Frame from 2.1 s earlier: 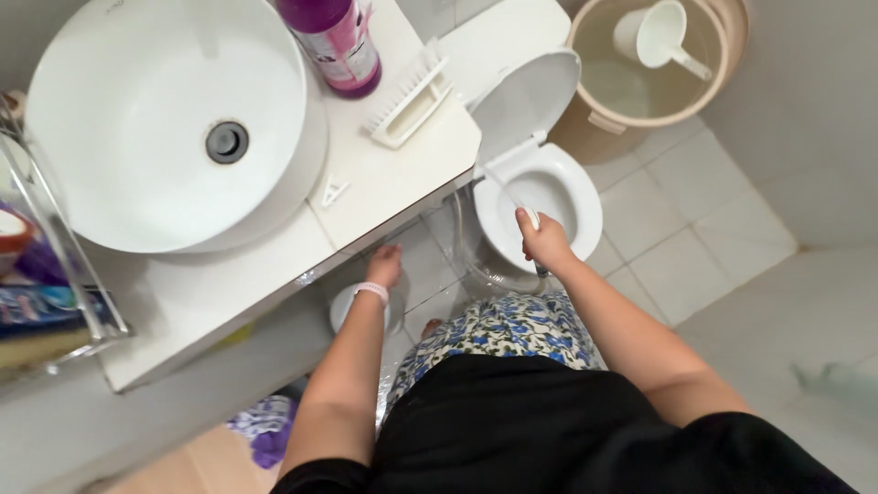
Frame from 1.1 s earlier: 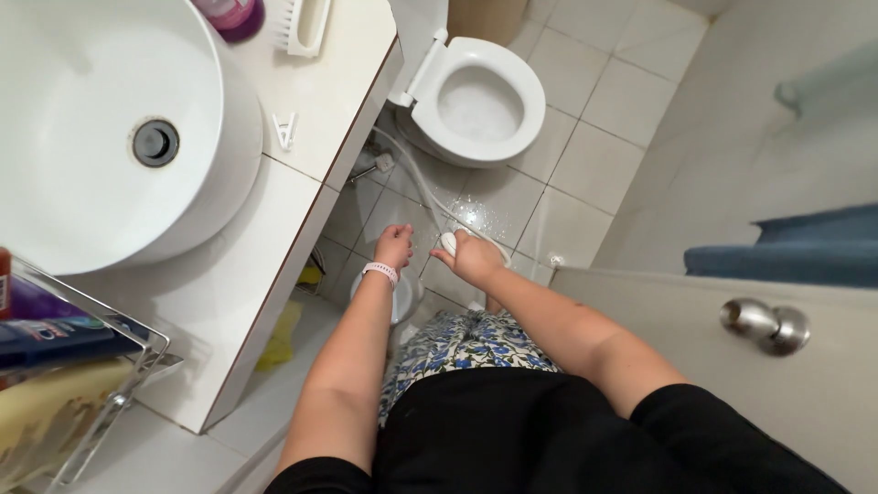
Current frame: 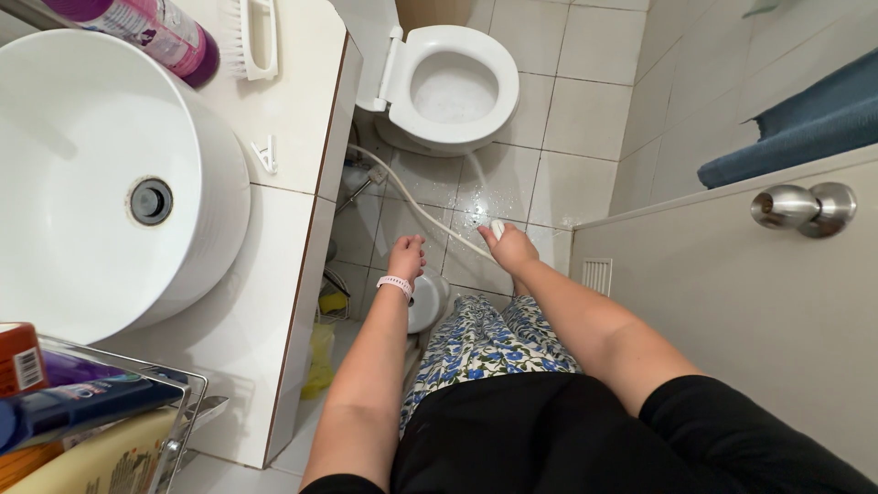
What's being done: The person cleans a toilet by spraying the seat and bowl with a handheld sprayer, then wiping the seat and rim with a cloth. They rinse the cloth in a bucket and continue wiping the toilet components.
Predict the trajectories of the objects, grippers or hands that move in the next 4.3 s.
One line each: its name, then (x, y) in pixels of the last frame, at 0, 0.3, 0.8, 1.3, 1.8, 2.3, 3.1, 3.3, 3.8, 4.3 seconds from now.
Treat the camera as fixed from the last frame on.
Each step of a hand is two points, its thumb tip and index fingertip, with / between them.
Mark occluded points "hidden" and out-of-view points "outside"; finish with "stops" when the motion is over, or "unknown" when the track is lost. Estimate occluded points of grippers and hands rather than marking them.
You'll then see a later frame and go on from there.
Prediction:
white handheld bidet sprayer: (498, 231) (481, 245) (530, 212) (520, 172) (507, 129) (504, 86) (511, 79) (494, 91) (486, 94) (508, 91)
left hand: (419, 237)/(424, 241) (417, 240)/(423, 245) (415, 239)/(421, 243) (418, 226)/(424, 230) (416, 203)/(421, 207) (473, 244)/(468, 223) (501, 288)/(515, 265) (500, 278)/(512, 257) (371, 233)/(361, 228) (300, 267)/(289, 276)
right hand: (478, 230)/(500, 234) (467, 246)/(488, 244) (511, 205)/(529, 215) (500, 168)/(516, 176) (485, 126)/(501, 134) (484, 84)/(496, 99) (495, 71)/(500, 92) (480, 85)/(488, 99) (472, 90)/(479, 102) (501, 70)/(502, 89)

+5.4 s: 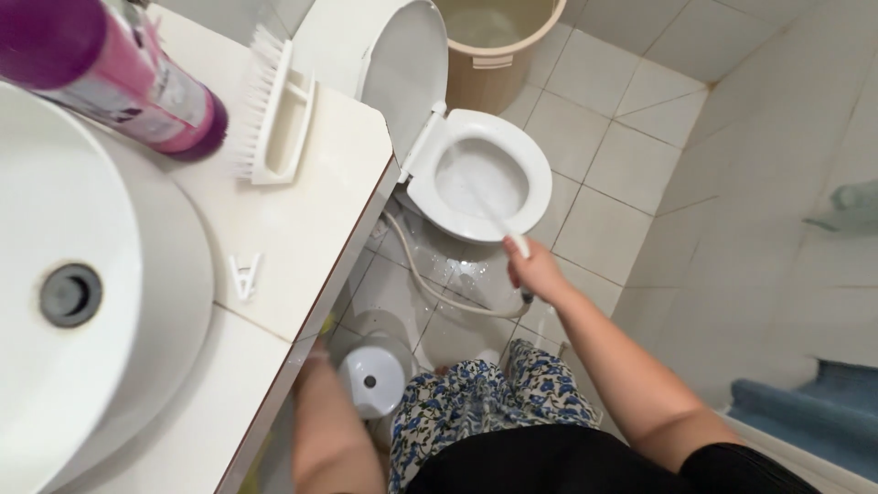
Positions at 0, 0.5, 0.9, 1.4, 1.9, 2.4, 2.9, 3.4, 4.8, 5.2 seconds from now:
white handheld bidet sprayer: (521, 250) (477, 288) (485, 303) (495, 294) (503, 258) (477, 235) (419, 186) outside outside outside
yellow cleaning cloth: (327, 327) (441, 250) (459, 242) (447, 249) (457, 233) (422, 221) hidden hidden (537, 273) (553, 202)
left hand: (327, 289)/(333, 289) (424, 223)/(428, 226) (447, 226)/(445, 221) (419, 227)/(431, 235) (443, 213)/(439, 212) (412, 211)/(417, 215) (365, 226)/(359, 228) (367, 243)/(359, 245) (527, 280)/(526, 283) (548, 207)/(545, 215)
right hand: (507, 238)/(509, 257) (461, 290)/(473, 299) (472, 304)/(479, 310) (481, 302)/(491, 312) (494, 268)/(503, 283) (463, 241)/(478, 239) (392, 175)/(393, 171) outside (640, 220)/(620, 224) (632, 118)/(619, 125)

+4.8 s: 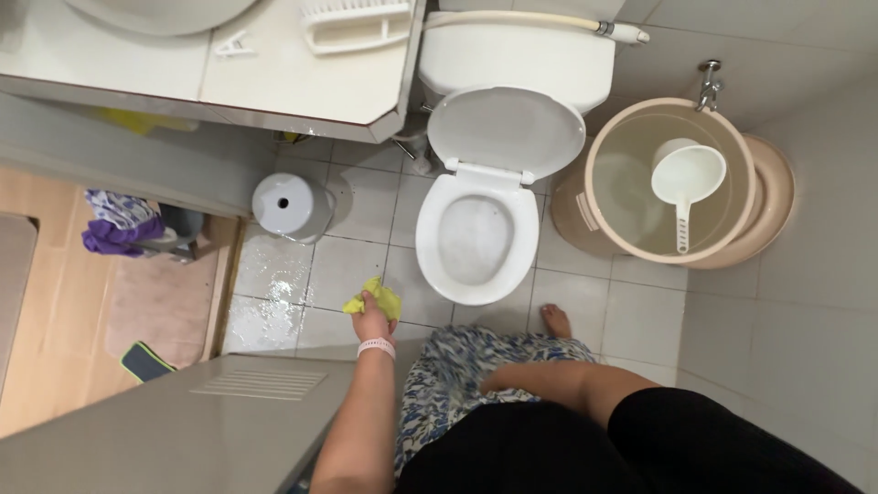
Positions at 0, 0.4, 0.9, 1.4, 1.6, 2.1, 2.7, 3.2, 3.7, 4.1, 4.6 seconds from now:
yellow cleaning cloth: (377, 299) (454, 301) (516, 279) (511, 280) (516, 274) (503, 249) (492, 245) (481, 242) (467, 222) (468, 224) (491, 226)
white plastic water dipper: (687, 176) (687, 176) (682, 176) (654, 186) (649, 191) (541, 181) (456, 185) (472, 164) (465, 165) (568, 178) (697, 175)
left hand: (365, 291)/(368, 293) (445, 296)/(442, 298) (516, 279)/(500, 275) (511, 280)/(497, 275) (511, 272)/(497, 273) (508, 243)/(496, 247) (473, 233)/(467, 236) (476, 232)/(462, 229) (468, 219)/(463, 222) (464, 213)/(458, 222) (459, 214)/(472, 214)
right hand: (459, 381)/(460, 369) (564, 354)/(558, 346) (662, 210)/(671, 204) (657, 221)/(668, 207) (655, 215)/(660, 218) (562, 216)/(564, 218) (494, 212)/(493, 198) (516, 199)/(538, 191) (524, 198)/(543, 190) (602, 217)/(619, 212) (547, 207)/(543, 201)

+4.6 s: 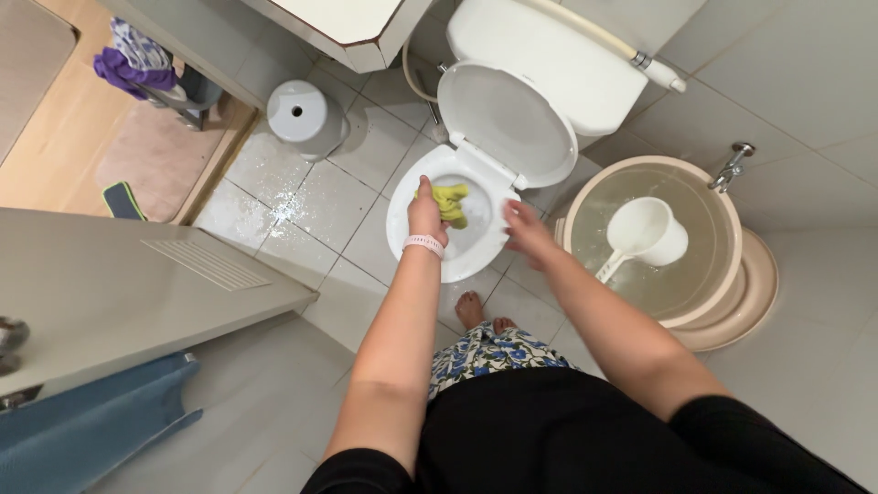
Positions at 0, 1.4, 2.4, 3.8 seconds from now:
yellow cleaning cloth: (449, 203) (415, 188) (496, 250) hidden
left hand: (421, 178)/(438, 185) (385, 182)/(423, 178) (452, 206)/(486, 202) (436, 264)/(431, 264)
right hand: (512, 210)/(516, 205) (412, 161)/(424, 185) (479, 208)/(495, 226) (421, 228)/(416, 234)

